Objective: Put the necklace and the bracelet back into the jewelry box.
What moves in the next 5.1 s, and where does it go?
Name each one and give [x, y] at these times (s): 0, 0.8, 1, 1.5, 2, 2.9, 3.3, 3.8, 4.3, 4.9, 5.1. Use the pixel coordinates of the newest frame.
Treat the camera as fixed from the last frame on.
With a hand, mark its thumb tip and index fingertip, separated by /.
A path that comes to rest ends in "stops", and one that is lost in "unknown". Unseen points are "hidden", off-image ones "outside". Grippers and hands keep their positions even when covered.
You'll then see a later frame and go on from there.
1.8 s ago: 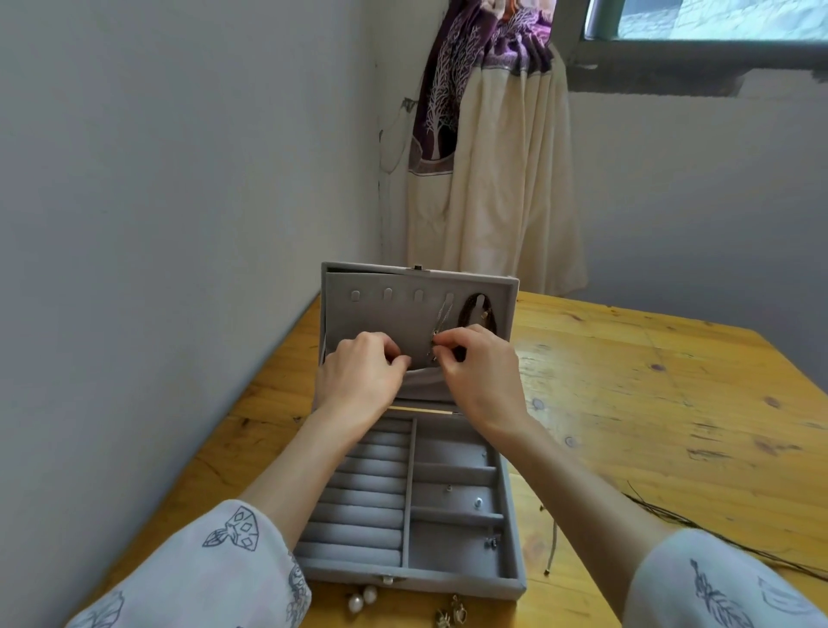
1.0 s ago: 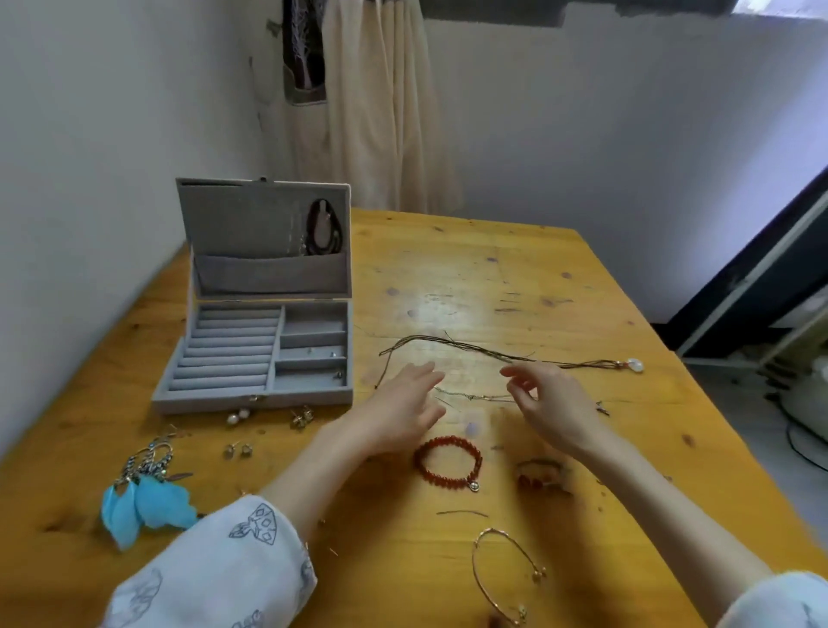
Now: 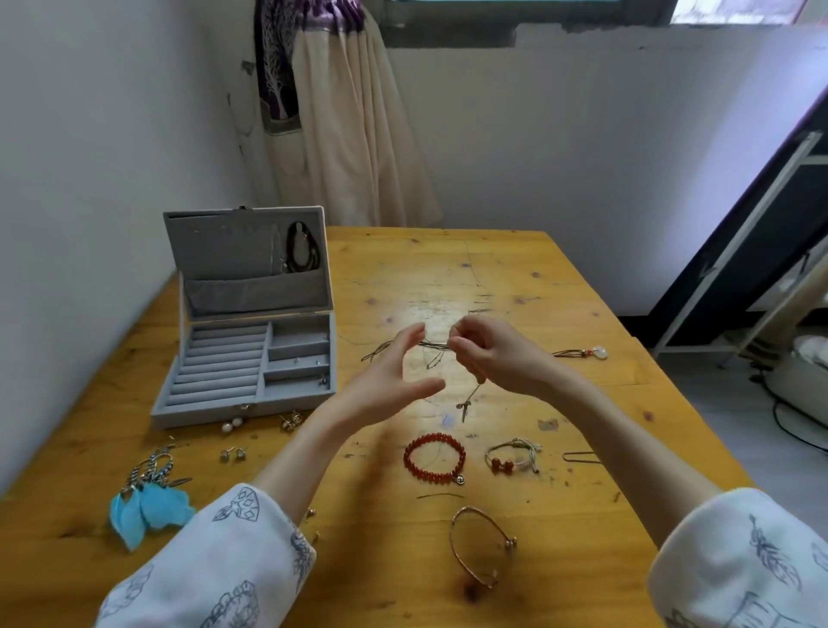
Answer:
thin silver pendant necklace: [471, 386] [196, 415] [126, 421] [141, 409] [157, 277] [219, 219] [220, 217] [231, 230] [239, 244] [239, 252] [240, 251]
left hand: [448, 379]/[429, 320] [238, 271]/[245, 274] [202, 285]/[210, 289] [191, 304]/[202, 305] [196, 253]/[195, 256] [217, 205]/[214, 217] [218, 212]/[214, 228] [230, 230]/[229, 252] [229, 265]/[233, 266] [229, 254]/[229, 267] [229, 265]/[237, 261]
right hand: [445, 336]/[446, 348] [320, 396]/[285, 409] [293, 427]/[243, 419] [284, 431]/[250, 410] [243, 304]/[246, 314] [244, 229]/[260, 235] [265, 217]/[270, 244] [271, 243]/[263, 259] [270, 260]/[260, 262] [258, 250]/[270, 264] [265, 261]/[271, 272]

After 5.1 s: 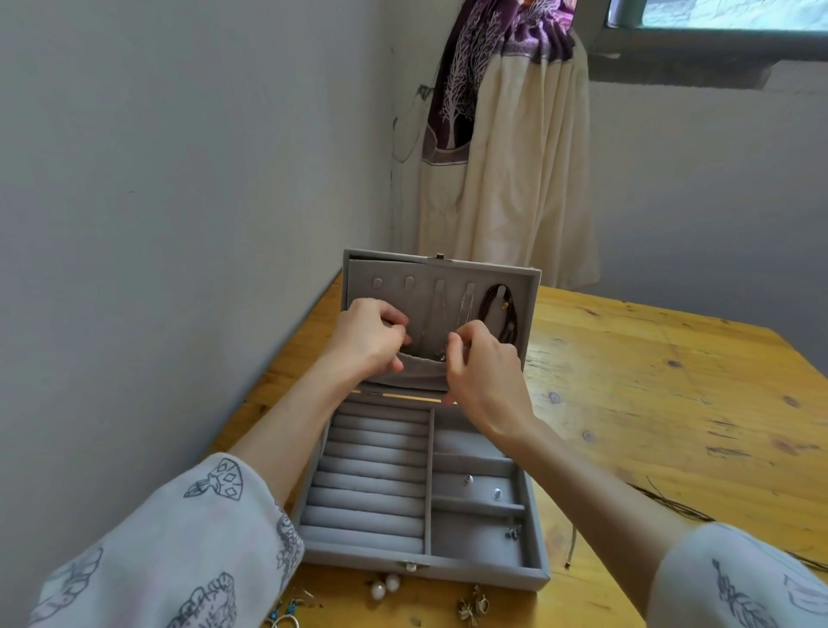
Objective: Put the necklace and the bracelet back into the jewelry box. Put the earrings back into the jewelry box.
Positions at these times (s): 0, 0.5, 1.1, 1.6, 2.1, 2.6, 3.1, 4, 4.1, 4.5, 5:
white pearl earring: [378, 590] [378, 590] [378, 590] [378, 590] [378, 590] [378, 590] [365, 521] [347, 425] [350, 429] [342, 452] [346, 431]
white pearl earring: [392, 583] [392, 583] [392, 583] [392, 583] [392, 583] [392, 583] [394, 523] [396, 436] [389, 440] [398, 457] [402, 477]
left hand: [398, 324]/[405, 318] [405, 340]/[413, 340] [396, 336]/[422, 328] [397, 381]/[430, 340] [318, 613]/[357, 565] [367, 603]/[372, 558] [358, 596]/[363, 569] [340, 415]/[348, 404] [347, 421]/[351, 410] [344, 443]/[347, 432] [343, 426]/[339, 412]
right hand: [450, 330]/[449, 343] [450, 361]/[433, 356] [451, 369]/[433, 357] [472, 394]/[452, 369] [468, 622]/[441, 589] [424, 598]/[391, 551] [396, 596]/[389, 582] [394, 429]/[390, 420] [389, 435]/[384, 429] [396, 455]/[390, 446] [401, 475]/[395, 467]

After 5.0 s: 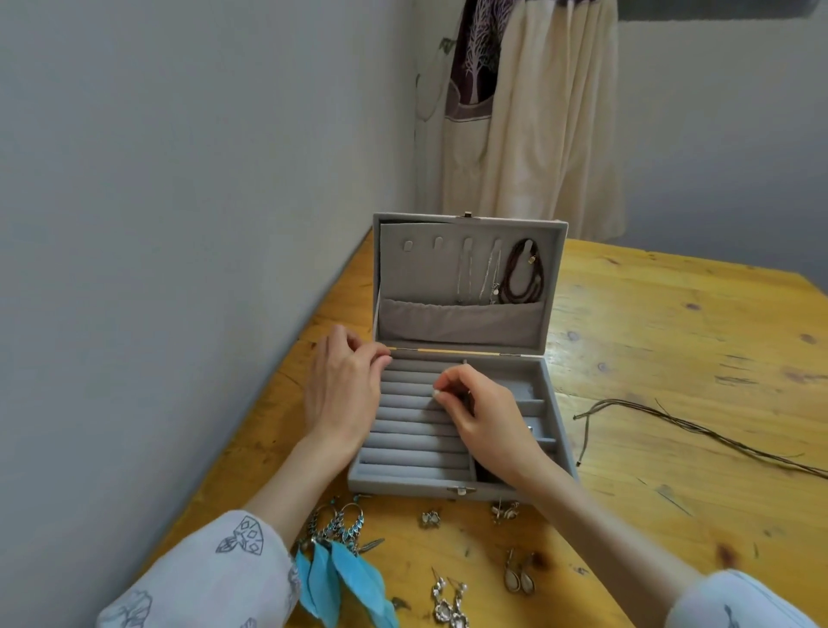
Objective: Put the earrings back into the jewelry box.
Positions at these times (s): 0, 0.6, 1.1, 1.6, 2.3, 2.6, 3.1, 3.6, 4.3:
white pearl earring: [436, 392] [431, 373] [383, 367] [388, 367] [394, 369] stops
small crystal stud earring: [426, 519] [426, 519] [426, 519] [426, 519] [425, 514] [424, 511] [424, 507] [424, 498] [420, 363]
small crystal stud earring: [435, 518] [435, 518] [435, 518] [435, 518] [434, 511] [434, 509] [434, 504] [443, 488] [436, 362]
left hand: [385, 354]/[380, 344] [378, 361]/[383, 340] [374, 363]/[378, 349] [390, 398]/[401, 367] [426, 525]/[427, 497] [434, 519]/[439, 504] [415, 502]/[421, 490] [418, 494]/[419, 488] [415, 350]/[411, 351]
right hand: [435, 391]/[430, 385] [428, 369]/[429, 361] [396, 358]/[394, 354] [487, 403]/[473, 385] [504, 527]/[497, 500] [500, 522]/[494, 499] [443, 524]/[439, 508] [442, 486]/[435, 480] [432, 359]/[432, 360]

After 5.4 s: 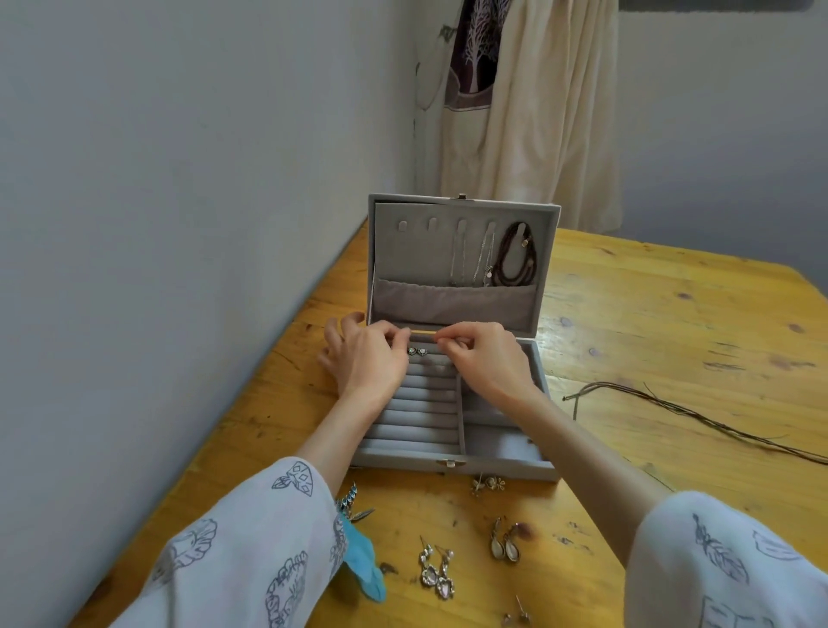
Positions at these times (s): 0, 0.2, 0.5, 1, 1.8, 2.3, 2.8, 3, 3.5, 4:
ornate metal and pearl earring: [479, 484] [479, 484] [479, 484] [479, 486] [373, 353] hidden hidden hidden [378, 369] [373, 375]
ornate metal and pearl earring: [495, 483] [495, 483] [495, 483] [492, 486] [469, 386] [437, 365] [389, 365] [387, 365] [386, 370] [386, 377]
left hand: [403, 326]/[398, 330] [394, 346]/[401, 338] [457, 471]/[470, 451] [485, 479]/[472, 452] [370, 350]/[376, 333] [377, 351]/[382, 342] [372, 359]/[385, 344] [376, 355]/[378, 341] [376, 350]/[369, 340] [362, 373]/[374, 351]
right hand: [441, 333]/[430, 332] [480, 361]/[465, 356] [516, 476]/[502, 464] [496, 476]/[489, 466] [470, 380]/[463, 378] [434, 354]/[432, 359] [391, 350]/[393, 361] [388, 348]/[388, 359] [394, 355]/[380, 355] [429, 370]/[413, 357]

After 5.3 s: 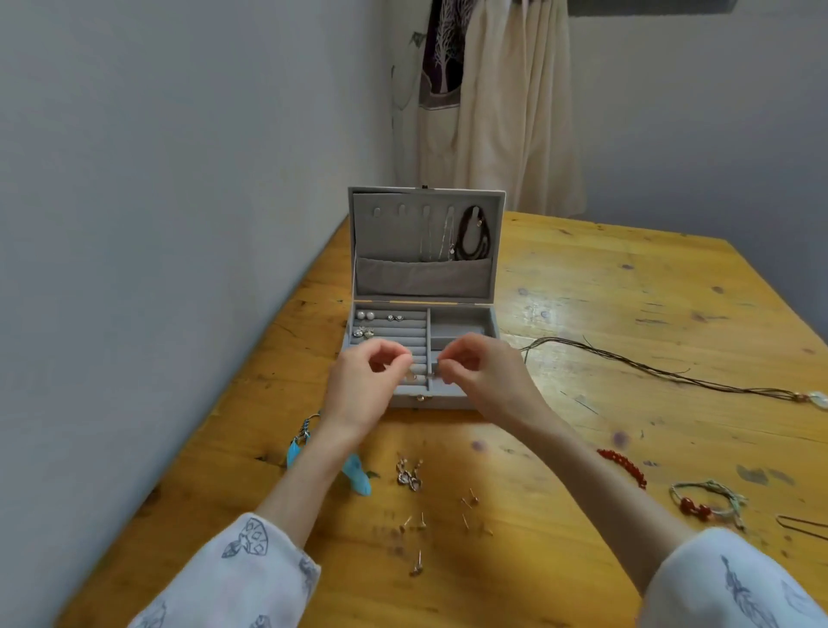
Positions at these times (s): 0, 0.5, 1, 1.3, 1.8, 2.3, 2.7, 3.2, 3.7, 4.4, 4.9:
gold oval drop earring: [410, 374] [394, 349] [398, 346] [396, 343] stops
gold oval drop earring: [436, 372] [403, 352] [404, 348] stops
silver crystal drop earring: [404, 475] [404, 475] [404, 475] [404, 475] [404, 475] [404, 475] [403, 475] [357, 363] [357, 360] [358, 356] [350, 337]
silver crystal drop earring: [414, 480] [414, 480] [414, 480] [414, 480] [414, 480] [414, 480] [418, 472] [390, 377] [375, 378] [370, 364] [369, 363]
left hand: [411, 354]/[413, 355] [395, 325]/[394, 325] [391, 327]/[389, 330] [386, 323]/[385, 326] [379, 410]/[395, 398] [402, 465]/[405, 442] [403, 463]/[401, 454] [363, 345]/[368, 338] [358, 340]/[361, 338] [359, 335]/[361, 332] [347, 323]/[356, 316]
right hand: [437, 359]/[433, 360] [405, 331]/[400, 336] [398, 328]/[397, 331] [400, 324]/[403, 331] [442, 422]/[432, 420] [410, 456]/[411, 453] [414, 451]/[414, 457] [389, 359]/[389, 361] [366, 360]/[372, 361] [359, 341]/[357, 347] [360, 333]/[361, 335]

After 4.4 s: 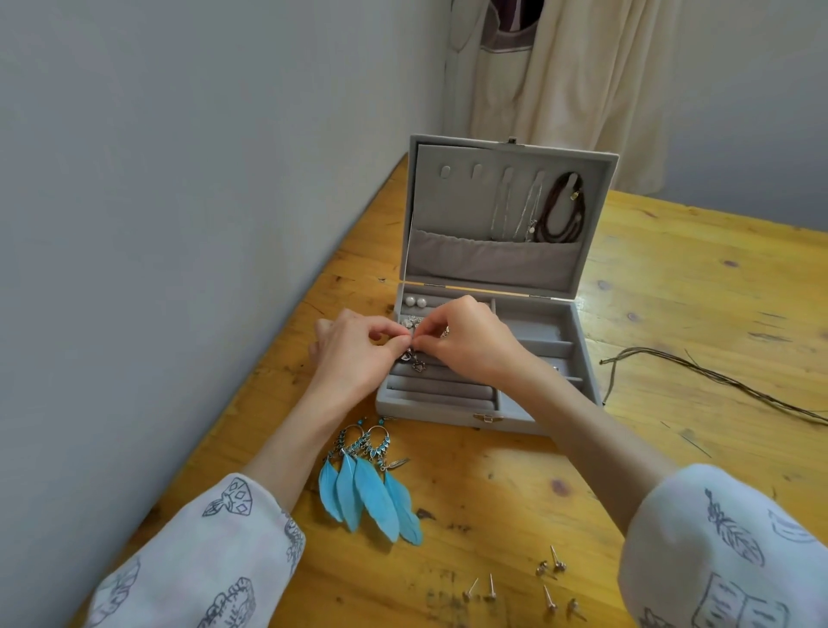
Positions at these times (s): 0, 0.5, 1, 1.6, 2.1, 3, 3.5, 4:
silver crystal drop earring: [406, 354] [404, 334] [402, 334] [401, 362] [400, 364] [409, 370] stops
tiny silver stud earring: [542, 567] [542, 567] [542, 567] [542, 567] [542, 567] [542, 567] [549, 565] [483, 434]
tiny silver stud earring: [559, 565] [559, 565] [559, 565] [559, 565] [559, 565] [559, 565] [560, 564] [583, 449]
left hand: [410, 328]/[411, 323] [402, 315]/[415, 308] [395, 309]/[408, 298] [408, 328]/[412, 325] [406, 332]/[406, 327] [505, 510]/[520, 492] [560, 557]/[553, 544] [482, 430]/[487, 427]
right hand: [410, 335]/[405, 341] [411, 326]/[411, 327] [406, 334]/[395, 332] [424, 344]/[420, 355] [447, 341]/[441, 353] [573, 567]/[560, 557] [560, 560]/[556, 551] [579, 441]/[575, 448]

